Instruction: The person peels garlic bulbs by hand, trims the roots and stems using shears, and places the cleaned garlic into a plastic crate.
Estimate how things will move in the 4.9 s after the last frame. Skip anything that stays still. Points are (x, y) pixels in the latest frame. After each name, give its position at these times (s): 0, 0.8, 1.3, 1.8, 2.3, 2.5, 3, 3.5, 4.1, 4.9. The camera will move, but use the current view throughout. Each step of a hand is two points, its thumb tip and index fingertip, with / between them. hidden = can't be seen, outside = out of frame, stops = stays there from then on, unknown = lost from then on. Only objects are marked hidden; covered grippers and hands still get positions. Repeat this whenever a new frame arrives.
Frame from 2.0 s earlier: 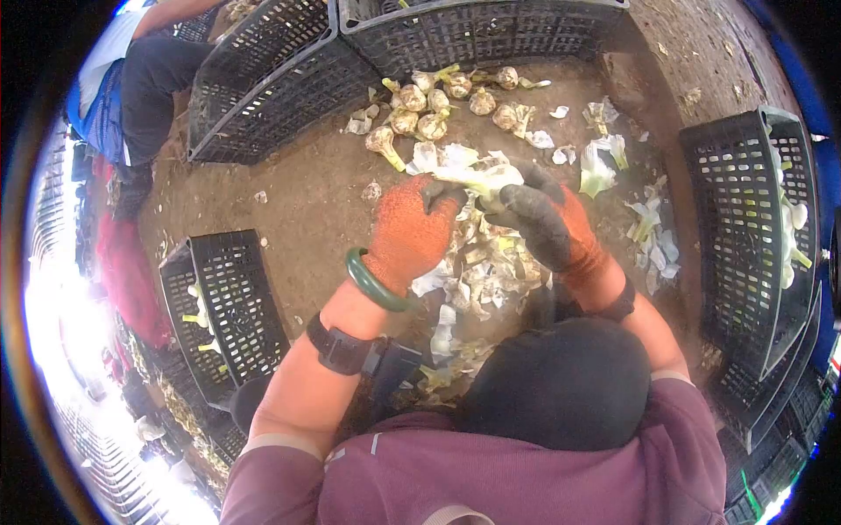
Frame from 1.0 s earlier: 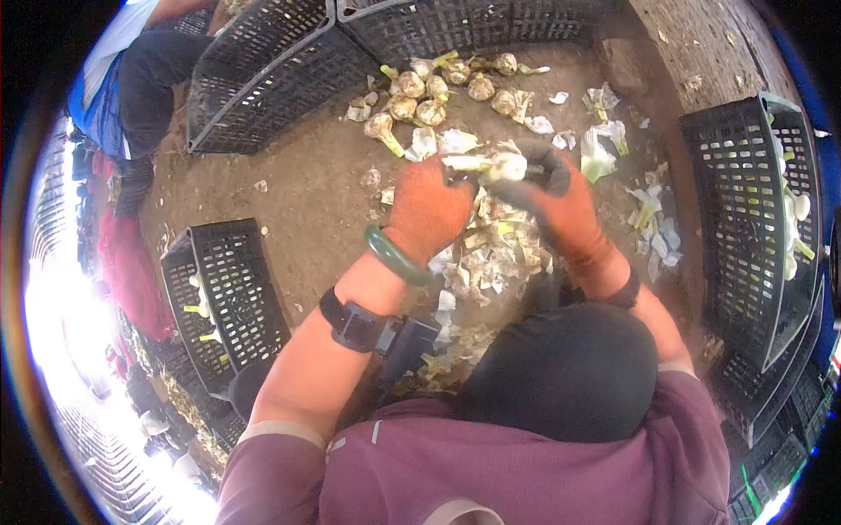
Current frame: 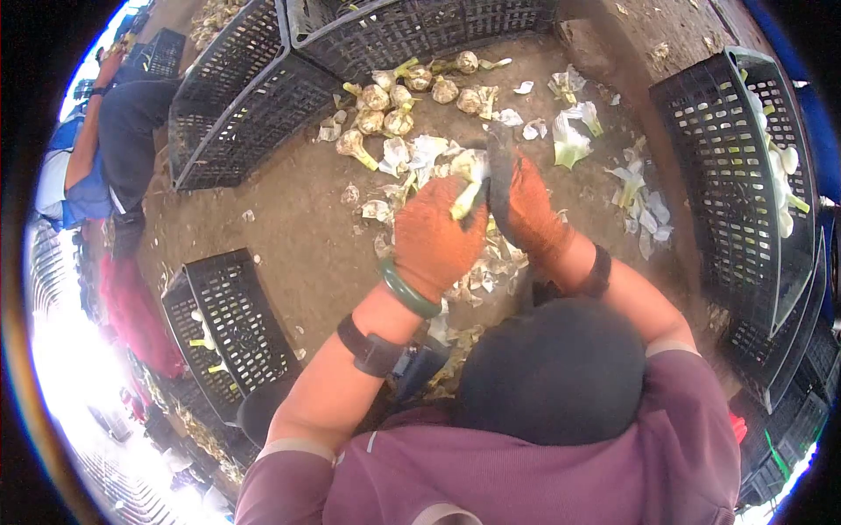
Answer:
small metal trimming shears: hidden hidden hidden (352, 240) (290, 318) (368, 296) (419, 263) (430, 191) hidden hidden
garlic bulb with stem: (469, 171) (481, 192) (472, 198) (333, 196) hidden hidden hidden hidden hidden hidden
garlic bulb with stem: (470, 100) (470, 100) (470, 100) (470, 100) (467, 100) (476, 102) (485, 137) (469, 161) (464, 168) (477, 181)
left hand: (482, 202)/(464, 188) (459, 217)/(452, 190) (444, 187)/(436, 185) (341, 228)/(351, 219) (271, 296)/(274, 290) (371, 258)/(383, 250) (429, 216)/(436, 203) (434, 180)/(443, 170) (421, 180)/(415, 165) (392, 192)/(381, 169)
right hand: (479, 178)/(476, 136) (475, 206)/(471, 176) (474, 190)/(461, 182) (513, 180)/(517, 161) (480, 103)/(472, 85) (492, 102)/(482, 88) (504, 139)/(489, 121) (467, 184)/(469, 143) (484, 145)/(449, 159) (471, 198)/(459, 147)

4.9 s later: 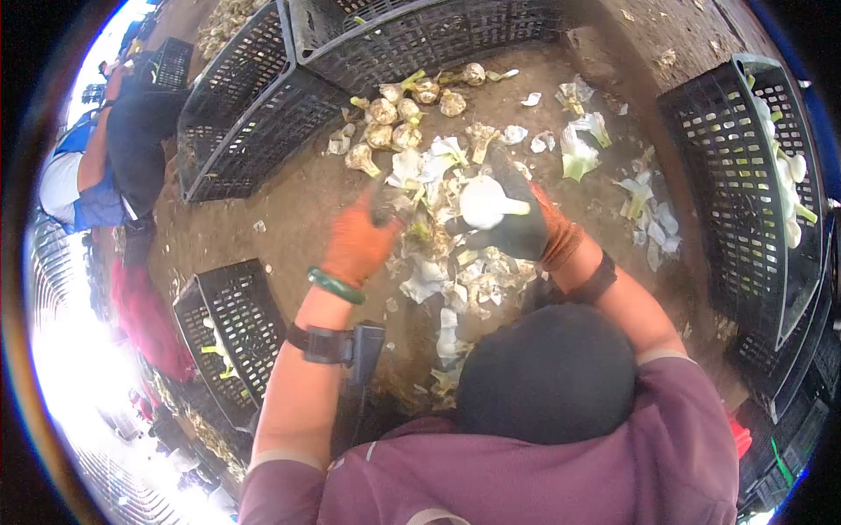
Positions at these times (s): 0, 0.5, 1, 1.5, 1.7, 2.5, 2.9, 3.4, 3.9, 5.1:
small metal trimming shears: hidden hidden hidden (440, 250) (435, 254) (416, 273) (390, 300) (279, 341) hidden hidden
garlic bulb with stem: (482, 203) (478, 217) (470, 219) (438, 192) (429, 183) (397, 192) (359, 217) hidden hidden hidden
garlic bulb with stem: (452, 104) (452, 104) (452, 104) (452, 104) (452, 104) (452, 104) (452, 104) (449, 106) (467, 179) (473, 182)
left hand: (400, 212)/(388, 188) (451, 219)/(444, 196) (440, 225)/(438, 204) (445, 223)/(448, 216) (441, 208)/(432, 199) (404, 217)/(428, 230) (357, 242)/(385, 244) (253, 318)/(259, 310) (419, 211)/(424, 189) (455, 224)/(450, 199)
right hand: (477, 220)/(465, 168) (467, 215)/(463, 200) (463, 212)/(460, 212) (458, 186)/(445, 186) (452, 196)/(468, 173) (430, 194)/(422, 176) (451, 185)/(445, 166) (451, 103)/(465, 82) (461, 203)/(472, 155) (473, 197)/(466, 162)

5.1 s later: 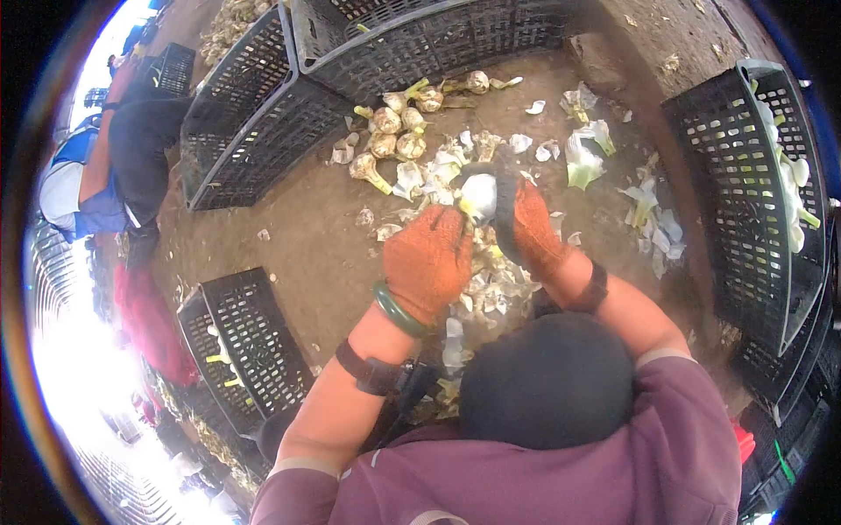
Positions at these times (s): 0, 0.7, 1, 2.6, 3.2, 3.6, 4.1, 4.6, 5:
small metal trimming shears: hidden hidden hidden (392, 307) (336, 330) (384, 295) (454, 245) hidden hidden
garlic bulb with stem: (480, 196) (456, 206) (441, 253) (366, 239) hidden hidden hidden hidden hidden
garlic bulb with stem: (410, 146) (410, 146) (410, 146) (410, 146) (422, 140) (475, 191) (484, 206) (480, 208) (490, 176)
left hand: (462, 238)/(457, 213) (423, 223)/(423, 195) (407, 213)/(409, 180) (382, 285)/(389, 270) (324, 313)/(326, 300) (428, 234)/(438, 213) (461, 218)/(463, 212) (455, 217)/(452, 214) (471, 209)/(470, 195)
right hand: (479, 210)/(472, 175) (469, 212)/(454, 192) (459, 259)/(433, 236) (446, 212)/(451, 200) (439, 119)/(433, 125) (473, 213)/(480, 180) (485, 228)/(474, 191) (495, 187)/(471, 184) (480, 200)/(477, 176)

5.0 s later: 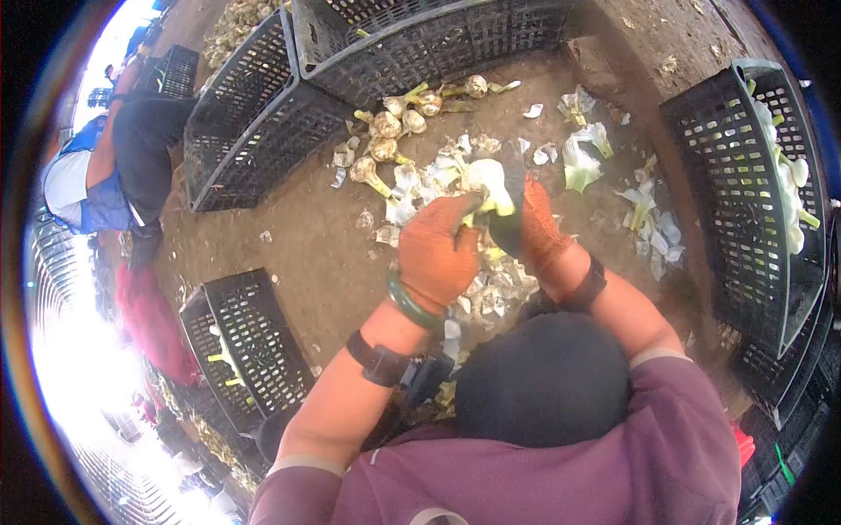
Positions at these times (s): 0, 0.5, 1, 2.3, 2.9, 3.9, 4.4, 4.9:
small metal trimming shears: hidden hidden hidden (341, 355) hidden hidden hidden (408, 310)
garlic bulb with stem: (484, 179) (475, 191) (465, 214) hidden hidden hidden hidden hidden
garlic bulb with stem: (363, 169) (363, 169) (363, 169) (352, 187) (439, 213) (436, 197) (436, 306) (406, 230)
left hand: (464, 211)/(463, 198) (457, 218)/(438, 188) (429, 222)/(412, 200) (321, 339)/(323, 331) (392, 253)/(396, 227) (421, 220)/(413, 204) (429, 201)/(420, 188) (423, 258)/(428, 258)
right hand: (474, 202)/(471, 178) (465, 217)/(460, 194) (469, 188)/(451, 193) (364, 195)/(354, 188) (432, 238)/(425, 184) (458, 167)/(427, 186) (435, 296)/(433, 282) (490, 228)/(508, 219)

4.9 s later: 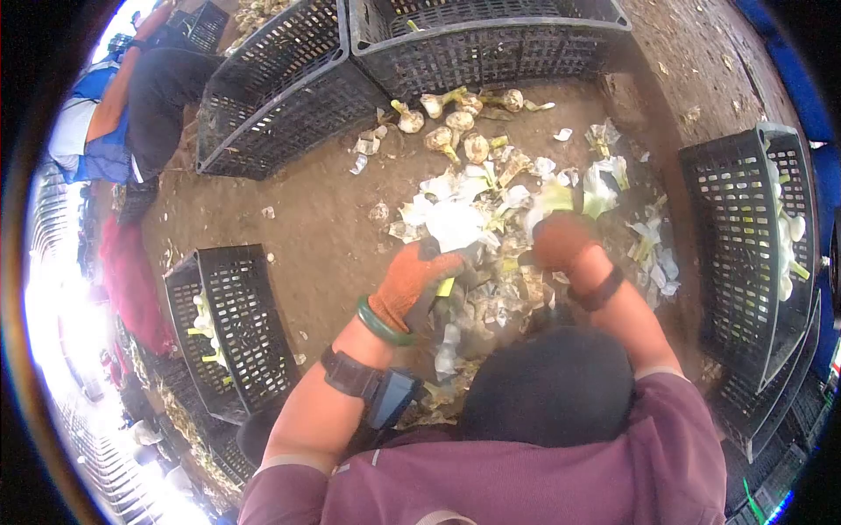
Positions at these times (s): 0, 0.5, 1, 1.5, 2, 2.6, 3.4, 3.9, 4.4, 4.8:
small metal trimming shears: (436, 308) hidden hidden hidden (409, 300) (456, 211) hidden hidden hidden hidden
garlic bulb with stem: (453, 227) (470, 194) (504, 195) (546, 222) (795, 260) hidden hidden hidden hidden hidden
garlic bulb with stem: (476, 148) (476, 148) (476, 148) (476, 148) (476, 148) (491, 173) (515, 192) (558, 241) (625, 212) (553, 283)
left hand: (461, 258)/(462, 259) (470, 235)/(438, 201) (486, 253)/(487, 238) (533, 245)/(530, 239) (421, 284)/(428, 286) (466, 202)/(475, 197) (457, 214)/(457, 208) (494, 220)/(481, 195) (548, 242)/(559, 217) (512, 239)/(517, 223)
right hand: (515, 239)/(531, 234) (485, 225)/(503, 211) (536, 204)/(532, 181) (571, 219)/(558, 184) (495, 140)/(495, 114) (486, 201)/(494, 157) (505, 211)/(499, 178) (581, 224)/(550, 221) (602, 269)/(598, 235) (550, 269)/(545, 230)

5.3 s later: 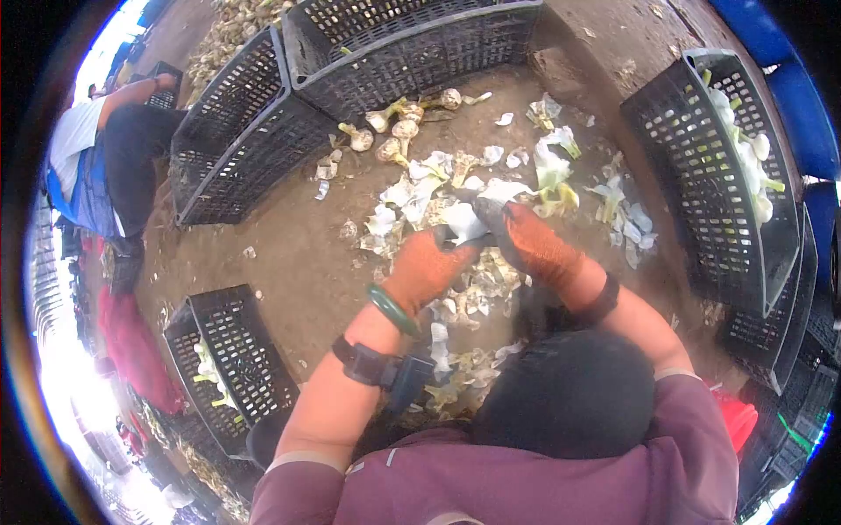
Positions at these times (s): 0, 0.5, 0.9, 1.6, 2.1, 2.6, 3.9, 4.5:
small metal trimming shears: hidden hidden hidden (394, 317) (371, 311) hidden hidden hidden
garlic bulb with stem: (451, 98) (451, 98) (451, 98) (451, 98) (464, 126) (464, 202) (463, 213) (465, 237)
left hand: (464, 236)/(460, 239) (448, 248)/(459, 246) (465, 254)/(464, 245) (395, 292)/(402, 279) (389, 285)/(396, 267) (432, 225)/(440, 210) (384, 219)/(379, 203) (441, 224)/(437, 199)
right hand: (488, 212)/(472, 204) (493, 213)/(485, 210) (503, 220)/(500, 174) (470, 105)/(468, 80) (461, 137)/(470, 115) (462, 228)/(447, 183) (465, 206)/(451, 196) (460, 244)/(451, 233)

